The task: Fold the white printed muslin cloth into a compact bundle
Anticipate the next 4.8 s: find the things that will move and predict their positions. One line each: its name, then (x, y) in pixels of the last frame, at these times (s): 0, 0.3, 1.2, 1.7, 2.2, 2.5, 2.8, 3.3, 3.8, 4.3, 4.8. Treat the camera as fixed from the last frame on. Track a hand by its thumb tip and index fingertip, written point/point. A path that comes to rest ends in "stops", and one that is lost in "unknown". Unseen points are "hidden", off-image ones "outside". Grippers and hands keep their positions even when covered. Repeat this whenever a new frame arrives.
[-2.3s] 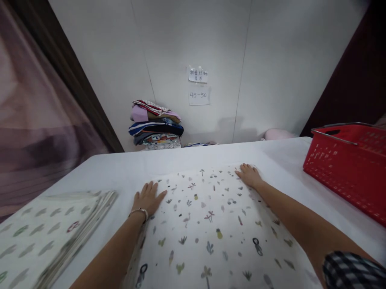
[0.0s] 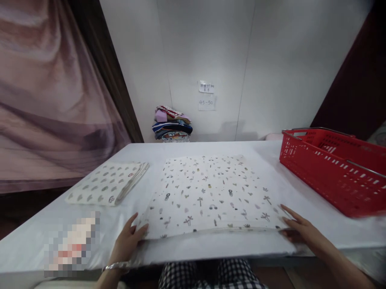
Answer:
left hand: (146, 223)/(137, 215) (143, 227)/(138, 215) (135, 247)/(151, 229) (141, 239)/(150, 227) (142, 240)/(150, 228) (142, 239)/(149, 226) (137, 236)/(139, 221) (144, 215)/(140, 219) (143, 229)/(138, 220) (146, 223)/(145, 229) (147, 219)/(144, 224)
right hand: (282, 217)/(282, 207) (284, 217)/(280, 210) (288, 228)/(281, 214) (287, 229)/(280, 218) (287, 230)/(280, 221) (284, 228)/(273, 217) (273, 233)/(258, 221) (211, 214)/(208, 200) (206, 216)/(205, 203) (203, 213)/(203, 200) (203, 208)/(203, 197)

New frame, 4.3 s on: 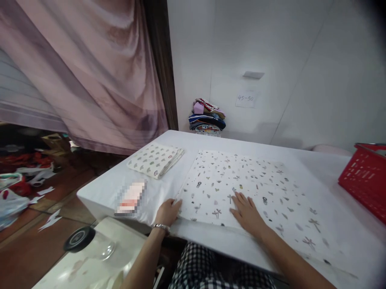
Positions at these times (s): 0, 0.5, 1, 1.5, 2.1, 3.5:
white muslin cloth with plant print: (241, 186) (237, 188) (240, 187) (243, 187) (237, 186) (230, 184)
left hand: (180, 200)/(178, 205) (182, 197)/(180, 200) (181, 200)/(178, 200) (189, 203)/(188, 198) (190, 209)/(191, 203) (187, 176)/(189, 181)
right hand: (232, 210)/(232, 197) (232, 204)/(232, 194) (232, 205)/(230, 194) (197, 197)/(194, 196) (187, 199)/(188, 202) (184, 197)/(183, 198)

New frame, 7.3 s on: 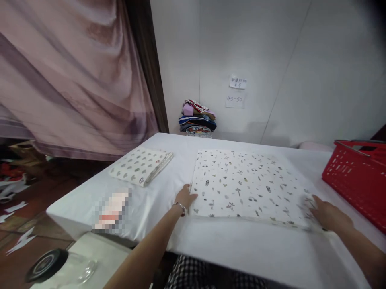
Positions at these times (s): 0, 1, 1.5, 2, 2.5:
left hand: (196, 195)/(190, 187) (189, 196)/(191, 199) (187, 199)/(189, 195) (187, 200)/(188, 199) (188, 201)/(190, 201)

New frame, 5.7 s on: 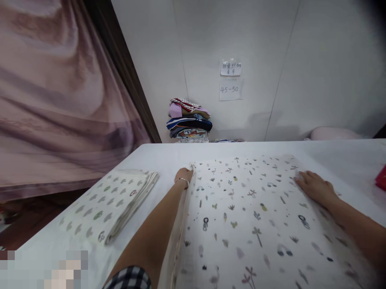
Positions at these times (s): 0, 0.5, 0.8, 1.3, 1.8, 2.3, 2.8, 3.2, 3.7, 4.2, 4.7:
white muslin cloth with plant print: (253, 209) (252, 207) (253, 207) (253, 207) (263, 221) (262, 222) (260, 220) (261, 223) (260, 220) (259, 220) (256, 220)
left hand: (191, 172)/(190, 174) (190, 166)/(190, 167) (188, 165)/(188, 166) (186, 177)/(188, 178) (184, 217)/(188, 217) (187, 232)/(194, 231) (193, 231)/(193, 228) (176, 230)/(180, 224) (188, 208)/(188, 208) (183, 209)/(184, 209) (186, 206)/(187, 203)
right hand: (298, 179)/(297, 175) (288, 169)/(289, 166) (286, 166)/(288, 163) (270, 185)/(266, 178) (195, 226)/(195, 218) (189, 220)/(194, 226) (196, 221)/(196, 228) (196, 221)/(197, 228) (194, 220)/(196, 229) (195, 225)/(196, 228) (194, 220)/(189, 208)

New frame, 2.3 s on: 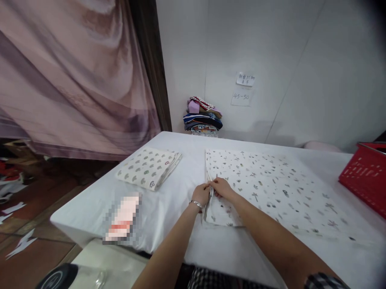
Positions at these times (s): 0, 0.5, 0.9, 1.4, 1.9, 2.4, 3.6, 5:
white muslin cloth with plant print: (259, 185) (258, 184) (259, 185) (258, 185) (257, 185) (255, 185) (250, 186) (250, 183)
left hand: (209, 188)/(213, 189) (212, 188)/(211, 188) (201, 187)/(202, 184) (208, 177)/(206, 177) stops
right hand: (210, 182)/(212, 187) (214, 184)/(214, 188) (214, 184)/(215, 187) (213, 182)/(215, 188) (214, 185)/(214, 187) (215, 180)/(211, 174) (210, 168)/(211, 163) (212, 182)/(210, 175)

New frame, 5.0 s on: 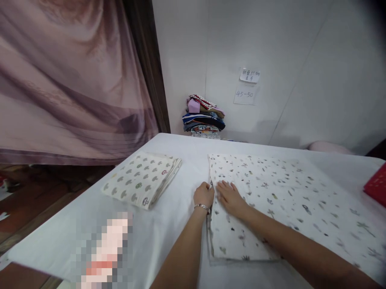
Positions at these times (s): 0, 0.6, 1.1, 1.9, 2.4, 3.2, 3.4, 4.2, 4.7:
white muslin cloth with plant print: (265, 198) (272, 198) (271, 202) (277, 203) (280, 204) (282, 206) (282, 206) (283, 207) (286, 210)
left hand: (211, 189)/(210, 190) (210, 189)/(210, 190) (210, 189)/(211, 189) (212, 213)/(209, 200) (215, 214)/(212, 213) (211, 214)/(209, 214) (211, 212)/(209, 212) (211, 210)/(208, 211) (214, 246)/(212, 250)
right hand: (219, 196)/(215, 187) (215, 195)/(211, 190) (216, 209)/(212, 205) (226, 237)/(221, 230) (227, 233)/(220, 228) (220, 250)/(220, 242) (220, 250)/(221, 243) (222, 262)/(219, 242) (226, 259)/(221, 245)

